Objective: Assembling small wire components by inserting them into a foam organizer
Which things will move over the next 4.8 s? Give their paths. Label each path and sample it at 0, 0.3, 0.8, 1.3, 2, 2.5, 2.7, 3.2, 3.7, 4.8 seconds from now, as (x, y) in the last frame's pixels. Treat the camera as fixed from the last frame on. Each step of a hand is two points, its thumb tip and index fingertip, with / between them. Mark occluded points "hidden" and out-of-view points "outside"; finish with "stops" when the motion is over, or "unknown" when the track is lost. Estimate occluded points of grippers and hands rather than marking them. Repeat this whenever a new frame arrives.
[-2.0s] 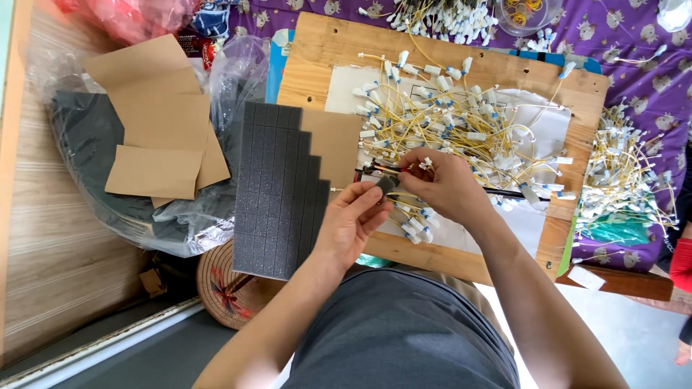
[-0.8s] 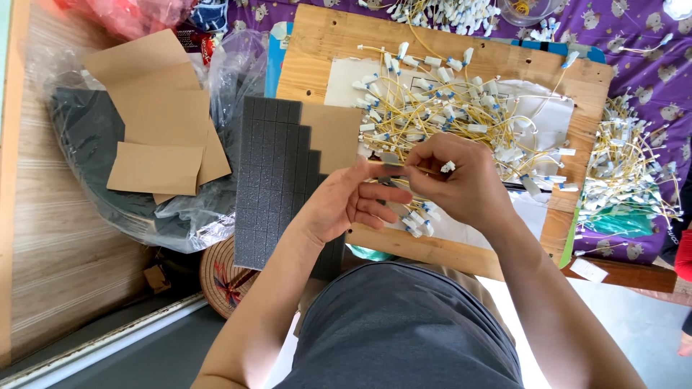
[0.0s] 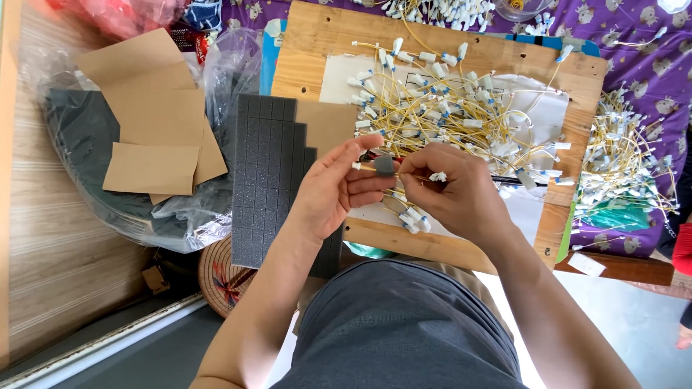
yellow wire with white connectors: (398, 174) (396, 175) (399, 184) (396, 192) hidden hidden hidden hidden hidden hidden
yellow wire with white connectors: (435, 177) (433, 169) (435, 173) (486, 147) (403, 169) (391, 160) (392, 159) stops
yellow wire with white connectors: (442, 176) (439, 165) (442, 164) (494, 143) (415, 166) hidden hidden hidden hidden hidden
small gray foam piece: (384, 165) (384, 169) (387, 181) hidden hidden hidden hidden hidden hidden hidden
left hand: (356, 149)/(378, 139) (384, 188)/(381, 129) (395, 194)/(394, 142) (387, 180)/(396, 173) (395, 164)/(394, 159) (328, 133)/(327, 133) (290, 122)/(295, 95) (292, 123)/(296, 102) (292, 121)/(272, 117) (278, 109)/(280, 108)
right hand: (401, 174)/(402, 173) (405, 179)/(403, 180) (403, 183)/(408, 192) (466, 125)/(446, 131) (390, 174)/(380, 171) (390, 165)/(393, 151) (392, 167)/(394, 156) (392, 166)/(395, 153) (395, 164)/(397, 154) (400, 167)/(398, 159)

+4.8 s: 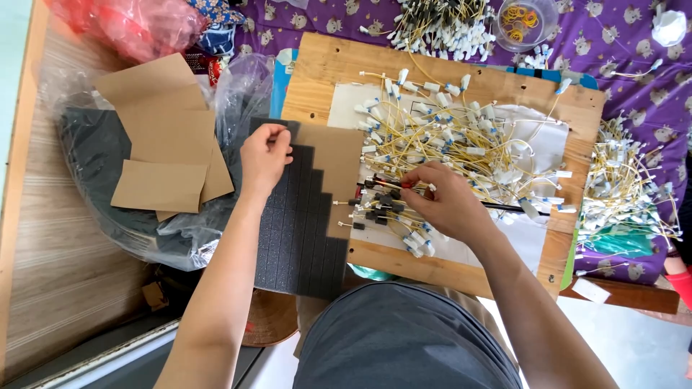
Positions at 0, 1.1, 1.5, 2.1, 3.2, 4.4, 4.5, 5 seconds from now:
yellow wire with white connectors: (401, 186) (407, 187) (401, 187) (401, 187) (403, 194) (405, 202) stops
yellow wire with white connectors: hidden hidden hidden hidden (447, 189) (448, 206) stops
small gray foam piece: (277, 136) (430, 212) (391, 202) (391, 193) (391, 188) (394, 201) stops
left hand: (286, 134)/(288, 133) (422, 216)/(426, 208) (391, 214)/(375, 195) (386, 198)/(365, 188) (378, 200)/(402, 203) (387, 216)/(387, 158) (389, 216)/(387, 158) (399, 209)/(392, 181)
right hand: (404, 193)/(402, 186) (400, 197)/(403, 184) (404, 191)/(402, 184) (403, 194)/(402, 184) (408, 181)/(408, 183) (409, 201)/(411, 201) (410, 202)/(411, 201) (404, 201)/(404, 202)

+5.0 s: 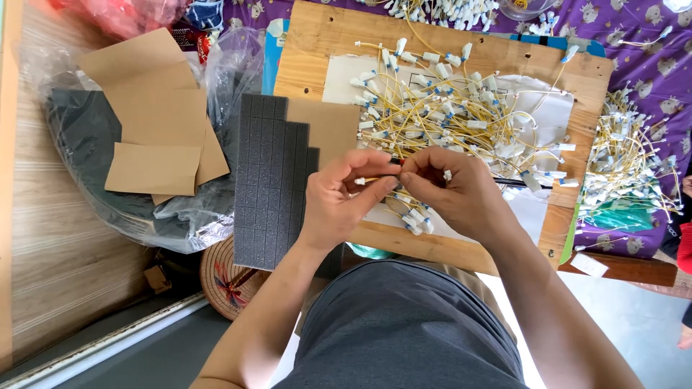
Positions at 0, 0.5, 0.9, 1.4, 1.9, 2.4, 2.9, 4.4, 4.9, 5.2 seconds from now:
yellow wire with white connectors: (448, 175) (429, 175) (384, 157) (395, 161) (394, 162) (397, 160) (399, 161) (398, 161) (411, 180) (400, 185)
small gray foam piece: (391, 179) (376, 190) hidden hidden hidden hidden hidden hidden hidden hidden
small gray foam piece: hidden hidden hidden (301, 134) (314, 145) (386, 173) (385, 172) (388, 168) (396, 188) (387, 181)
left hand: (398, 185)/(391, 156) (396, 192)/(391, 182) (364, 151)/(364, 150) (298, 150)/(304, 130) (317, 150)/(302, 150) (379, 181)/(375, 178) (384, 169)/(378, 174) (381, 164)/(373, 174) (386, 180)/(399, 172) (394, 189)/(392, 165)
right hand: (403, 176)/(403, 178) (416, 181)/(410, 156) (393, 165)/(383, 151) (398, 166)/(398, 158) (399, 169)/(395, 158) (402, 167)/(396, 157) (404, 171)/(394, 159) (404, 164)/(405, 162) (409, 181)/(409, 179) (403, 194)/(400, 184)

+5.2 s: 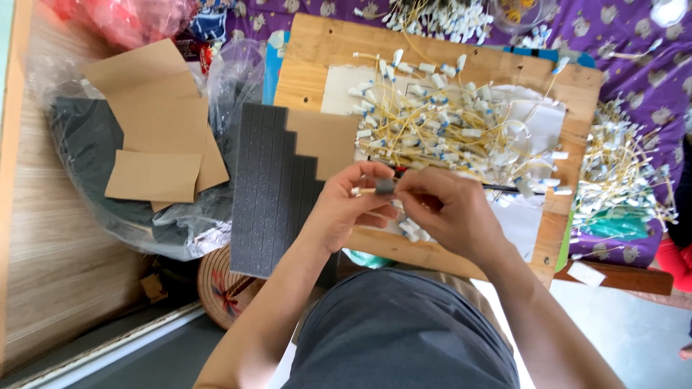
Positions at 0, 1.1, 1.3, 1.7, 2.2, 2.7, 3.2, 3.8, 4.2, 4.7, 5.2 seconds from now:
yellow wire with white connectors: hidden hidden hidden hidden hidden (421, 48) (470, 109) (426, 159) (409, 171) (392, 170) (398, 172)
yellow wire with white connectors: hidden hidden hidden hidden hidden hidden (472, 105) (438, 147) (427, 136) (403, 158) (408, 155)
small gray foam piece: (384, 187) (388, 202) hidden hidden hidden hidden hidden hidden hidden hidden hidden
left hand: (391, 195)/(389, 172) (395, 213)/(399, 167) (393, 203)/(396, 193) (382, 189)/(391, 184) (384, 188)/(386, 179) (370, 188)/(375, 185) (341, 139)/(350, 142) (366, 150)/(373, 127) (386, 154)/(387, 146) (370, 158)/(372, 159) (290, 132)/(296, 106)
right hand: (399, 199)/(396, 190) (403, 201)/(402, 206) (400, 199)/(398, 203) (436, 54)/(433, 56) (411, 69)/(414, 62) (412, 59)/(417, 58) (480, 119)/(462, 108) (460, 170)/(437, 158) (423, 153)/(409, 158) (397, 171)/(405, 167) (402, 171)/(426, 178)

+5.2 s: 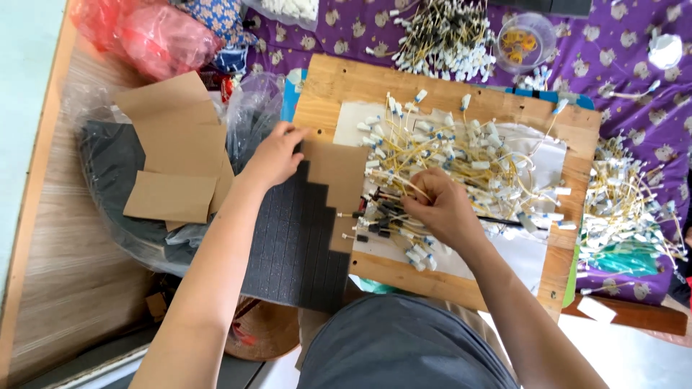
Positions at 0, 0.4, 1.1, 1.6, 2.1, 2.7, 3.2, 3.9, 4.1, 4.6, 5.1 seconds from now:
yellow wire with white connectors: (401, 200) (400, 197) (401, 198) (404, 198) (405, 198) (411, 198) (411, 204) (406, 209) (409, 213) (406, 233) hidden
yellow wire with white connectors: (411, 185) (412, 183) (416, 186) (418, 183) (421, 187) (443, 176) (443, 174) (414, 194) (414, 196) (444, 174) (402, 188)
small gray foam piece: hidden (293, 147) (303, 144) (393, 205) (394, 204) (397, 195) (398, 202) (396, 208) (399, 212) hidden hidden
left hand: (301, 159)/(307, 135) (294, 158)/(300, 138) (305, 156)/(293, 153) (390, 212)/(385, 209) (393, 205)/(387, 211) (387, 201)/(406, 211) (404, 219)/(401, 180) (396, 226)/(388, 163) (401, 226)/(391, 166) (391, 232)/(390, 226) (310, 170)/(314, 165)
right hand: (405, 200)/(428, 207) (404, 196)/(427, 206) (405, 204)/(417, 198) (401, 205)/(398, 193) (405, 207)/(401, 195) (413, 196)/(414, 191) (410, 204)/(416, 201) (413, 213)/(413, 214) (411, 213)/(413, 214) (444, 182)/(438, 159) (407, 190)/(397, 185)

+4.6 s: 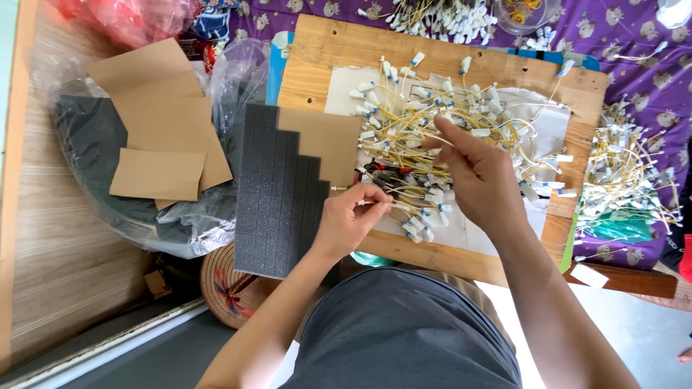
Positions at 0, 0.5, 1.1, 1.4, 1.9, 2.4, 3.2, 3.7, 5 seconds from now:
yellow wire with white connectors: (443, 142) (398, 159) (395, 171) (396, 170) (396, 168) (397, 170) (407, 178) (407, 179) (408, 203)
small gray foam piece: hidden hidden (292, 147) (289, 151) (382, 178) (390, 180) (391, 179) (393, 178) hidden
left hand: (387, 206)/(386, 199) (299, 142)/(304, 137) (292, 160)/(288, 148) (298, 160)/(280, 158) (378, 188)/(373, 185) (385, 175)/(380, 180) (396, 194)/(394, 166) (379, 181)/(381, 141) (402, 207)/(405, 200)
right hand: (443, 150)/(437, 125) (403, 160)/(392, 155) (399, 174)/(397, 172) (403, 177)/(395, 167) (401, 176)/(392, 165) (403, 180)/(392, 166) (409, 180)/(406, 179) (407, 181)/(405, 184) (541, 115)/(538, 106)

